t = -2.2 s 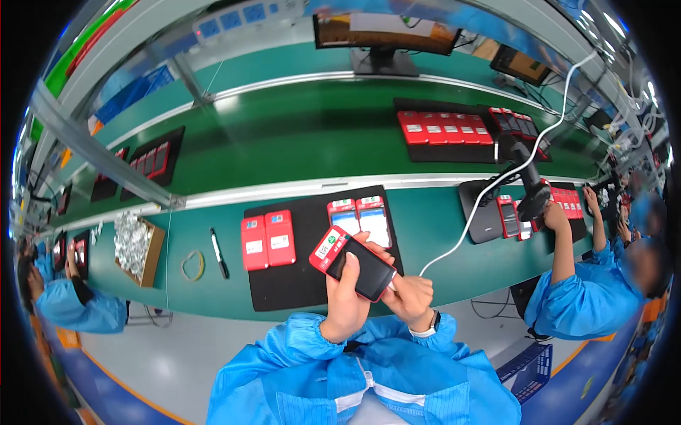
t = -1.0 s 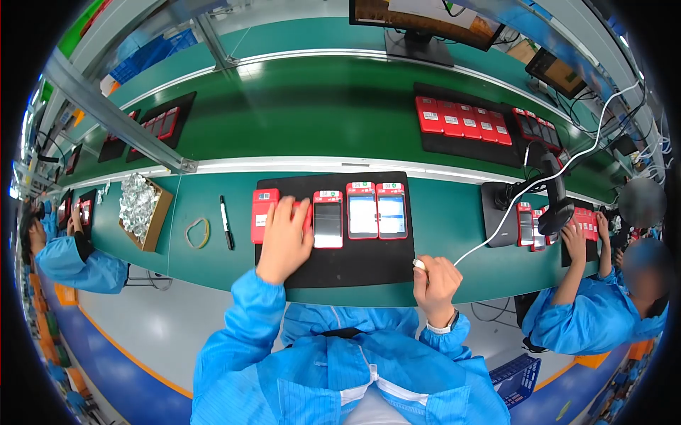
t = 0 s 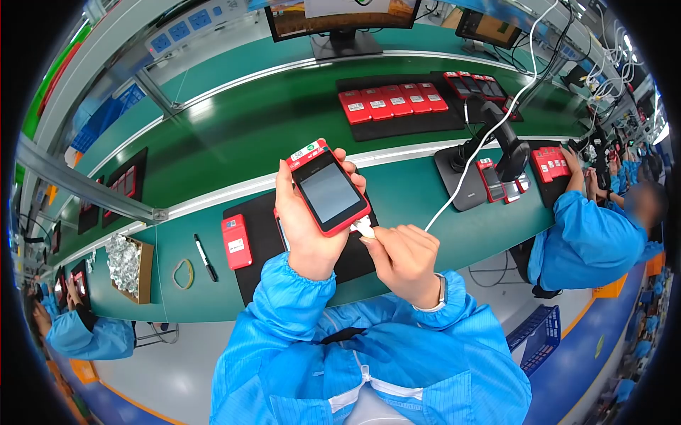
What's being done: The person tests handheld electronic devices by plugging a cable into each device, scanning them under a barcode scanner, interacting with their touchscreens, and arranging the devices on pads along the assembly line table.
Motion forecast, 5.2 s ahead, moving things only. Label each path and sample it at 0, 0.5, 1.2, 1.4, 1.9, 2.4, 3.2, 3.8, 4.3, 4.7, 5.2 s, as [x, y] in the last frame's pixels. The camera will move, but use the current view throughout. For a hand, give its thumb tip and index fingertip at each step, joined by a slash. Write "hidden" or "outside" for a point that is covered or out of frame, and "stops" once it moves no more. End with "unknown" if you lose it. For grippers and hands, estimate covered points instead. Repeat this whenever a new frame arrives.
red handheld terminal: [328, 188] [314, 200] [463, 272] [467, 257] [500, 204] [501, 205] [394, 248] [389, 237] [286, 246] [282, 232] [278, 234]
red handheld terminal: [236, 241] [236, 241] [236, 241] [236, 241] [236, 241] [236, 241] [236, 241] [236, 241] [236, 241] [236, 241] [234, 227]
white USB cable: [500, 123] [497, 123] [459, 136] [478, 136] [455, 106] [442, 97] [529, 99] [525, 102] [531, 125] [525, 124] [517, 118]
left hand: [283, 160]/[326, 141] [240, 205]/[296, 139] [433, 329]/[491, 241] [463, 277]/[484, 219] [463, 166]/[463, 165] [460, 162]/[462, 161] [437, 263]/[431, 221] [423, 251]/[418, 214] [278, 237]/[273, 233] [269, 234]/[262, 217] [240, 234]/[222, 216]
right hand: [362, 239]/[374, 233] [364, 243]/[372, 238] [442, 307]/[446, 273] [454, 278]/[454, 252] [490, 219]/[499, 203] [495, 223]/[502, 207] [417, 267]/[427, 234] [406, 258]/[412, 252] [406, 272]/[415, 240] [408, 267]/[410, 241] [420, 247]/[416, 228]

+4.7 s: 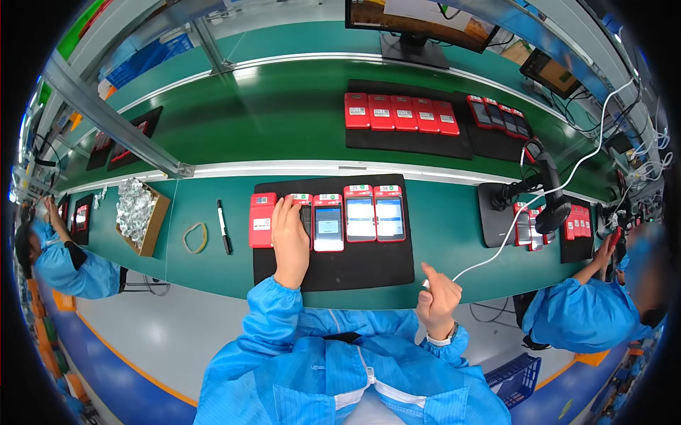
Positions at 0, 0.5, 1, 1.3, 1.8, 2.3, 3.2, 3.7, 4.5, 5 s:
red handheld terminal: [262, 220] [257, 204] [389, 179] [433, 193] [441, 202] [503, 300] [525, 250] [519, 263] [495, 260] [487, 256]
white USB cable: [564, 185] [558, 177] [556, 175] [565, 186] [561, 184] [507, 167] [500, 141] [512, 119] [544, 159] [540, 159]
left hand: [290, 219]/[288, 201] [261, 213]/[248, 191] [341, 166]/[381, 142] [380, 175]/[433, 162] [387, 211]/[439, 183] [447, 334]/[513, 273] [500, 199]/[495, 193] [545, 312]/[552, 303] outside/[569, 415] outside
right hand: [419, 289]/[426, 264] [434, 272]/[436, 253] [410, 262]/[421, 253] [426, 256]/[438, 255] [428, 250]/[437, 252] [498, 332]/[514, 286] [508, 260]/[521, 248] [506, 281]/[519, 265] [498, 290]/[495, 255] [491, 287]/[489, 252]

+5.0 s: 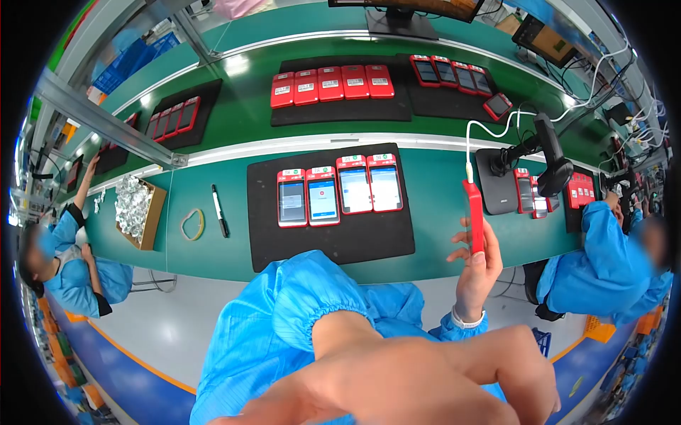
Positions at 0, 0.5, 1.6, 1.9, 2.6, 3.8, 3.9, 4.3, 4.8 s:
red handheld terminal: [322, 195] [322, 195] [322, 195] [322, 195] [322, 195] [332, 196] [335, 195] [388, 158] [442, 78]
red handheld terminal: [292, 198] [292, 198] [292, 198] [292, 198] [292, 198] [299, 199] [302, 197] [358, 150] [421, 65]
red handheld terminal: [473, 218] [466, 216] [494, 220] [453, 177] [244, 234] [229, 224] stops
red handheld terminal: [354, 185] [354, 185] [354, 185] [354, 185] [354, 185] [362, 182] [365, 181] [419, 154] [465, 81]
red handheld terminal: [384, 183] [384, 183] [384, 183] [384, 183] [384, 183] [393, 177] [397, 176] [449, 158] [487, 88]
white USB cable: [527, 114] [535, 115] [539, 120] [564, 108] [528, 125] [576, 125] stops
black foam pad: [332, 210] [332, 210] [332, 210] [332, 210] [332, 210] [344, 216] [345, 214] [385, 179] [435, 93]
left hand: [253, 410]/outside [229, 416]/outside [482, 216]/[501, 187] [467, 170]/[469, 155] [244, 219]/[227, 208] [274, 207]/[255, 183] [280, 207]/[256, 173] [324, 144]/[314, 128] [387, 56]/[381, 45]
right hand: [480, 252]/[478, 216] [465, 242]/[473, 213] [470, 239]/[499, 202] [459, 209]/[462, 193] [435, 208]/[444, 207] [404, 188]/[403, 182] [406, 187]/[406, 182] [458, 169]/[454, 166] [490, 95]/[490, 96]

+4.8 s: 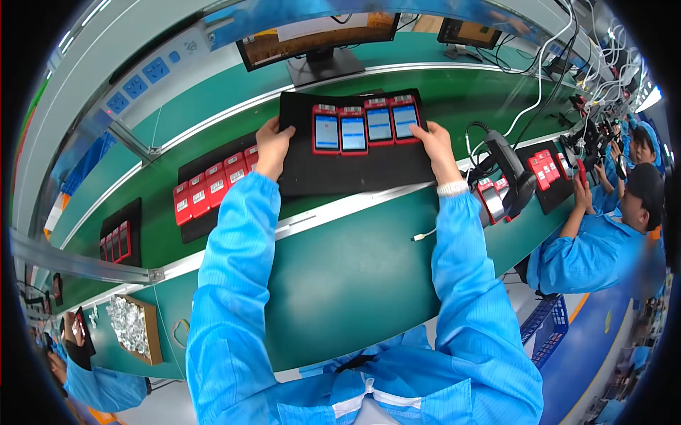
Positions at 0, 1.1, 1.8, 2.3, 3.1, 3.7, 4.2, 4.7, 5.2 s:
red handheld terminal: [353, 131] [323, 119] [323, 119] [323, 119] [309, 123] [181, 186] [161, 209] stops
red handheld terminal: [326, 130] [297, 122] [297, 122] [297, 122] [284, 124] [162, 191] [145, 218] stops
red handheld terminal: [379, 122] [347, 111] [347, 111] [347, 111] [332, 113] [195, 172] [174, 196] stops
red handheld terminal: [405, 119] [373, 109] [373, 109] [373, 109] [357, 107] [213, 158] [190, 188] stops
black foam pad: [353, 146] [328, 130] [328, 130] [328, 130] [316, 134] [191, 192] [177, 214] stops
black foam pad: [216, 194] [213, 194] [220, 221] [342, 277] [333, 279] stops
red handheld terminal: [182, 204] [169, 209] [159, 235] [283, 307] stops
red handheld terminal: [199, 194] [187, 201] [183, 228] [311, 297] stops
red handheld terminal: [217, 184] [206, 191] [208, 218] [338, 283] stops
red handheld terminal: [235, 170] [225, 180] [233, 206] [365, 268] stops
red handheld terminal: [252, 157] [246, 169] [261, 192] [392, 254] stops
left hand: [292, 128]/[285, 115] [176, 197]/[176, 206] [164, 222]/[169, 222] [277, 296]/[260, 300] [262, 138]/[246, 126] [145, 208]/[133, 196] [129, 253]/[132, 234] unknown
right hand: [410, 126]/[412, 124] [263, 180]/[279, 168] [286, 213]/[280, 201] [423, 260]/[426, 245] [361, 109]/[375, 101] [214, 162]/[229, 143] [199, 204]/[191, 192] unknown

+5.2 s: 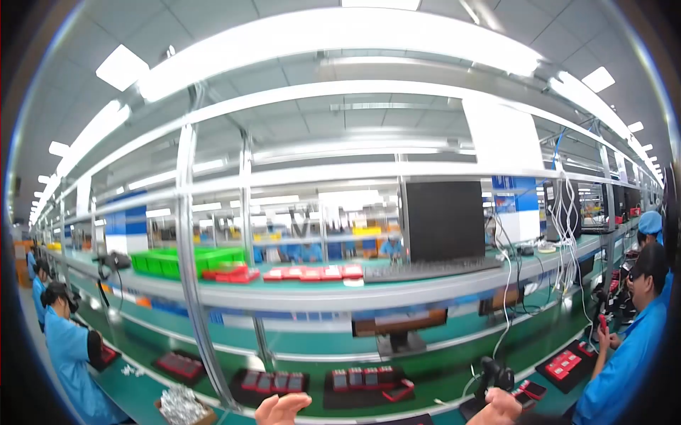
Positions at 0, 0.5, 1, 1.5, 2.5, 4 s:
white USB cable: [504, 329] [504, 329] [504, 329] [504, 329] [504, 329] [454, 372]
left hand: [268, 423]/[267, 379] outside [249, 412]/[249, 400] [254, 400]/[255, 386] [254, 423]/[259, 408] outside
right hand: outside/[488, 423] outside [319, 405]/[323, 393] [357, 379]/[359, 363] [351, 389]/[351, 375] outside/[362, 422]

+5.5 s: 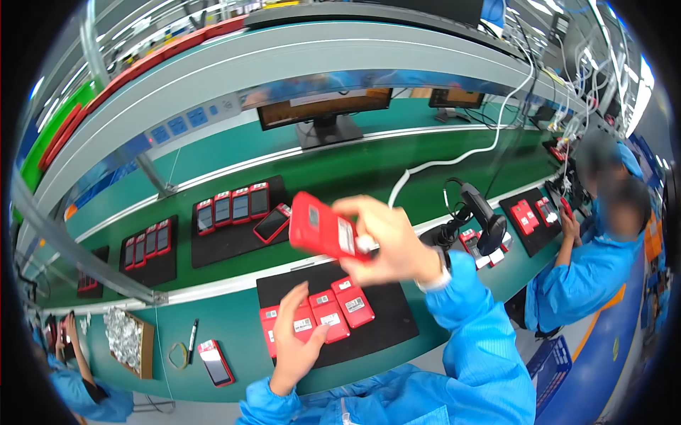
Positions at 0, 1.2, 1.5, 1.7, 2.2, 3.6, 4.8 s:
white USB cable: [468, 155] [477, 190] [475, 187] [475, 189] [471, 188] [449, 176] [470, 173]
red handheld terminal: [328, 231] [309, 286] [305, 288] [301, 292] [302, 293] [487, 267] [418, 281]
left hand: [326, 325]/[308, 290] [273, 290]/[305, 256] [274, 296]/[307, 259] [274, 302]/[307, 264] [286, 315]/[331, 272] [442, 240]/[442, 238] [391, 341]/[390, 316]
right hand: [346, 262]/[363, 235] [367, 320]/[367, 310] [367, 321]/[368, 311] [368, 324]/[366, 313] [356, 327]/[358, 311] [471, 284]/[478, 270] [417, 307]/[418, 288]

